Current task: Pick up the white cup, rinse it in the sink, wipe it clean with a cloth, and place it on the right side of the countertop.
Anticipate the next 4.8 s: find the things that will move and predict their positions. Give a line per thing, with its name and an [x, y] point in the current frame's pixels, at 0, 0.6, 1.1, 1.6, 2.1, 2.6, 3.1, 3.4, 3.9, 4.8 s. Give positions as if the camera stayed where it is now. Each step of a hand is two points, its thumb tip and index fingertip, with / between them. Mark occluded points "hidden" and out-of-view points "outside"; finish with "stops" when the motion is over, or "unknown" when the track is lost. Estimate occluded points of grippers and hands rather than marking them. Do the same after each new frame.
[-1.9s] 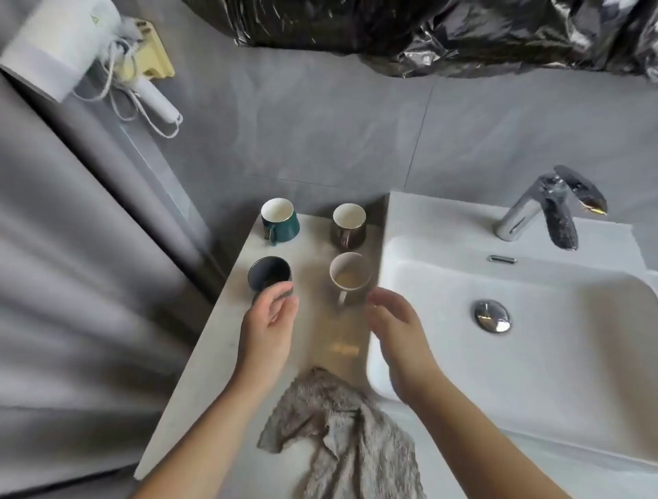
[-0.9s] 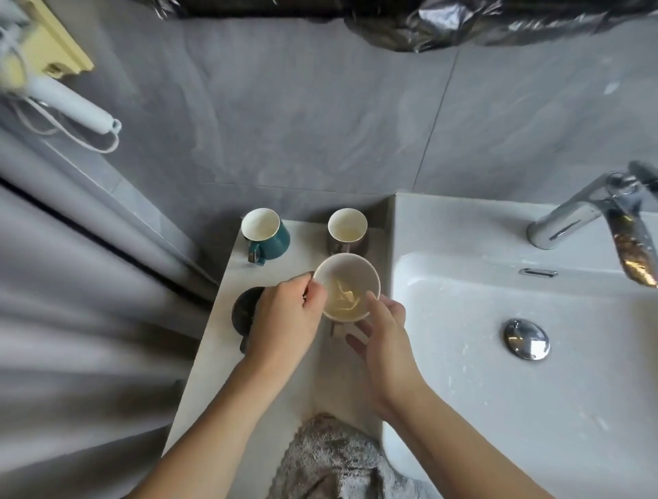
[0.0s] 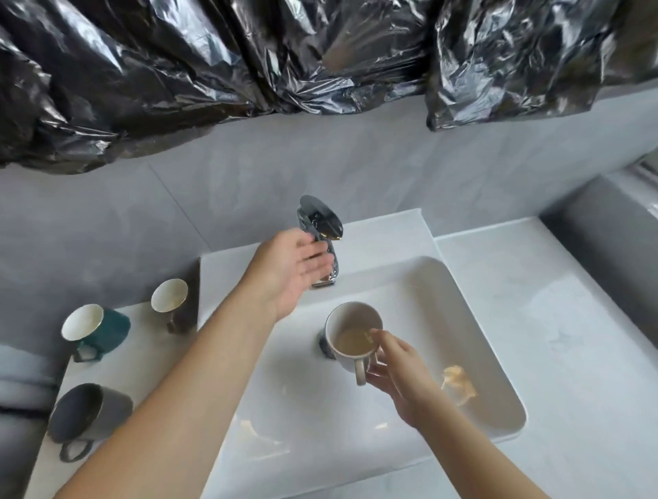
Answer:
white ceramic mug: [354, 334] [333, 315] [334, 310] [349, 326] [349, 316] [346, 321] [334, 321] [345, 325] [342, 318] [349, 322]
chrome faucet lever: [322, 216] [314, 203] stops
left hand: [312, 242]/[324, 240] [301, 213]/[324, 216] [314, 331]/[305, 301] [343, 341]/[341, 321] [348, 350]/[342, 305] [352, 348]/[339, 302] [344, 354]/[327, 308] [351, 353]/[327, 297] [346, 346]/[325, 337] [332, 312]/[337, 332]
right hand: [371, 339]/[362, 349] [350, 312]/[341, 327] [351, 303]/[337, 314] [359, 296]/[355, 327] [363, 306]/[352, 313] [361, 305]/[343, 321] [349, 299]/[342, 323] [355, 306]/[345, 327] [354, 291]/[344, 314] [344, 338]/[346, 302]

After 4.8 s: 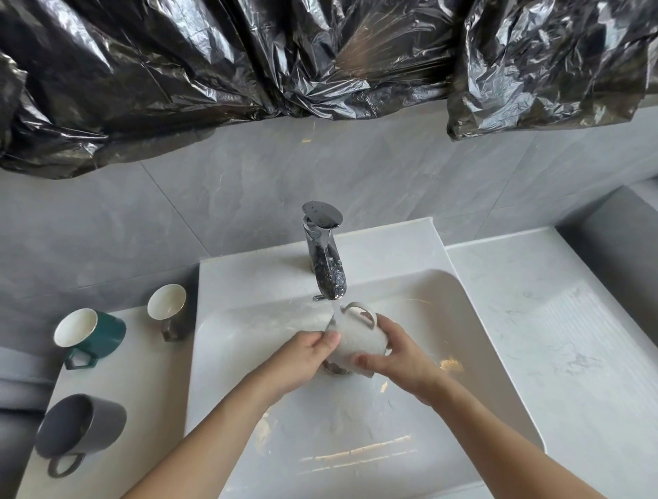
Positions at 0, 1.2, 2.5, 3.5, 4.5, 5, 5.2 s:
white ceramic mug: [355, 341] [349, 326] [335, 337] [349, 337] [349, 381] [342, 407] [335, 406]
chrome faucet lever: [323, 214] [323, 214] [323, 214] [332, 218] [330, 228] stops
left hand: [337, 330]/[342, 352] [338, 332]/[331, 335] [343, 333]/[341, 328] [315, 248]/[332, 203] [318, 351]/[311, 355] [313, 385]/[319, 375] [305, 383]/[315, 382]
right hand: [349, 359]/[352, 318] [357, 333]/[359, 308] [331, 365]/[346, 303] [339, 349]/[354, 319] [355, 339]/[358, 371] [348, 411]/[355, 345] [339, 411]/[347, 382]

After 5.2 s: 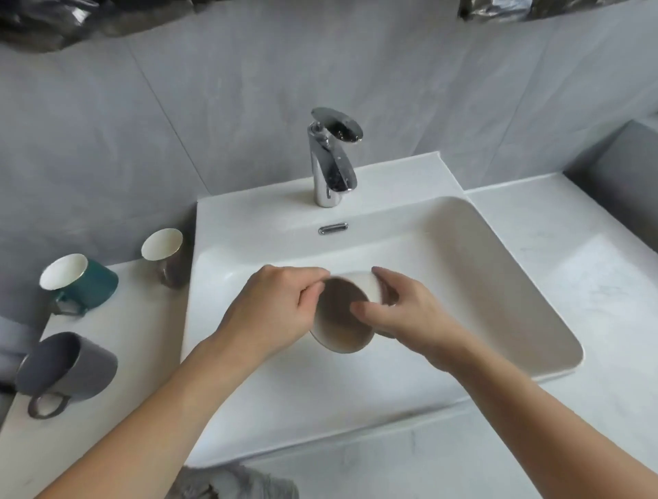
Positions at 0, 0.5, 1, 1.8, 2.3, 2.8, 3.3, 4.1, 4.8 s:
white ceramic mug: [349, 311] [346, 331] [349, 366] [390, 293] [410, 256] [389, 249] [387, 249] [379, 248] [383, 253]
gray cleaning cloth: [231, 487] [231, 487] outside [348, 336] [361, 280] [365, 275] [368, 251] [392, 258] [385, 255]
left hand: [316, 282]/[326, 288] [315, 308]/[343, 306] outside [300, 383]/[325, 387] [390, 280]/[391, 272] [373, 267]/[372, 249] [380, 255]/[370, 253] [400, 288]/[397, 274] [365, 288]/[378, 290]
right hand: [354, 309]/[360, 295] [351, 329]/[381, 325] [360, 368]/[354, 349] [377, 328]/[371, 339] [395, 238]/[386, 239] [388, 240]/[376, 233] [394, 239]/[378, 233] [384, 236]/[379, 243] [391, 239]/[385, 238]

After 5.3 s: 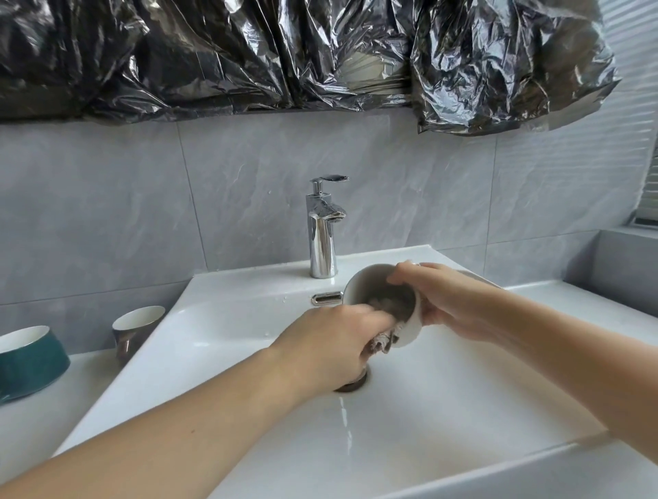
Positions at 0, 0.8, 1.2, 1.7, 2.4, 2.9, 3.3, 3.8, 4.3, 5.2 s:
white ceramic mug: [383, 302] [367, 272] [382, 293] [382, 297] [378, 292] [388, 303] [394, 300] [400, 324] [393, 333] [434, 338]
gray cleaning cloth: [387, 324] [383, 290] [382, 312] [373, 314] [372, 309] [368, 309] [330, 300] [337, 400] [337, 383] [359, 387]
left hand: [364, 339]/[381, 335] [367, 293]/[366, 296] [372, 321]/[375, 319] [359, 328]/[376, 329] [357, 324]/[369, 314] [348, 332]/[365, 317] [297, 317]/[280, 320] [365, 342]/[378, 302] [342, 312]/[352, 298] [388, 303]/[385, 293]
right hand: [385, 280]/[380, 285] [366, 255]/[368, 270] [378, 273]/[375, 281] [382, 274]/[381, 288] [378, 263]/[373, 273] [382, 269]/[378, 281] [393, 264]/[388, 272] [415, 285]/[404, 308] [376, 409]/[415, 278] [415, 386]/[440, 303]

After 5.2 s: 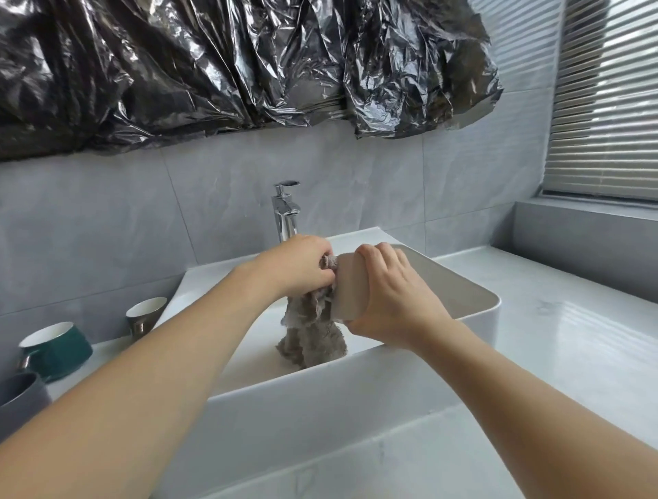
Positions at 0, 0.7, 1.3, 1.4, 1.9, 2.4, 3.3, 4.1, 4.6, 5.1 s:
white ceramic mug: [357, 287] [365, 277] [354, 282] [355, 282] [356, 276] [358, 277] [343, 278] [350, 286] [346, 293] [337, 283]
gray cleaning cloth: [313, 324] [328, 324] [302, 321] [316, 314] [310, 320] [340, 313] [305, 322] [315, 319] [304, 324] [292, 317]
left hand: [327, 269]/[327, 263] [340, 271]/[333, 281] [323, 259]/[322, 255] [321, 259]/[317, 257] [310, 272]/[299, 258] [335, 292]/[349, 276] [318, 273]/[316, 278] [324, 253]/[333, 240] [330, 276]/[330, 271] [300, 266]/[298, 251]
right hand: [346, 317]/[360, 265] [348, 309]/[371, 253] [340, 316]/[359, 252] [338, 314]/[361, 251] [341, 311]/[365, 245] [344, 315]/[360, 248] [339, 321]/[360, 225] [331, 330]/[350, 251] [334, 328]/[342, 243] [330, 333]/[336, 247]

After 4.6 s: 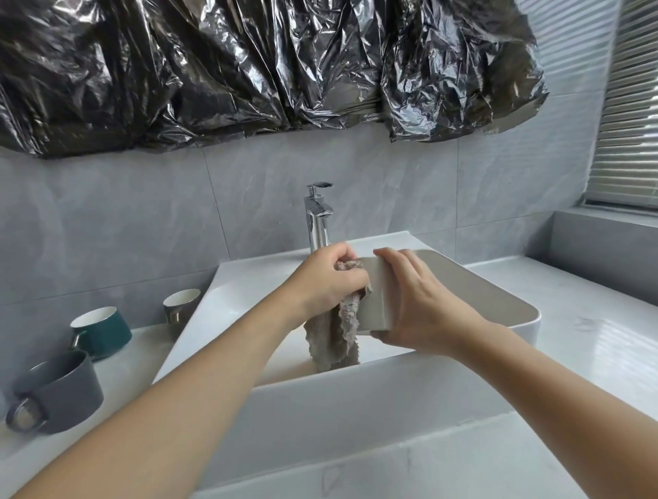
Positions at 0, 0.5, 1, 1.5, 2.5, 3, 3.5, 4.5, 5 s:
white ceramic mug: [377, 295] [371, 285] [376, 294] [373, 284] [384, 282] [366, 290] [368, 296] [385, 287] [383, 244]
gray cleaning cloth: [336, 323] [324, 316] [349, 315] [330, 314] [378, 310] [323, 318] [328, 313] [367, 312] [324, 323]
left hand: [364, 277]/[363, 273] [334, 267]/[332, 252] [359, 271]/[364, 256] [351, 269]/[351, 267] [376, 299]/[393, 286] [339, 264]/[340, 268] [338, 259]/[327, 245] [371, 298]/[386, 290] [350, 271]/[373, 263]
right hand: [364, 329]/[376, 246] [363, 334]/[371, 249] [364, 332]/[374, 252] [368, 326]/[377, 239] [372, 327]/[381, 253] [370, 329]/[377, 244] [369, 333]/[375, 261] [371, 326]/[384, 254] [356, 299]/[384, 203]

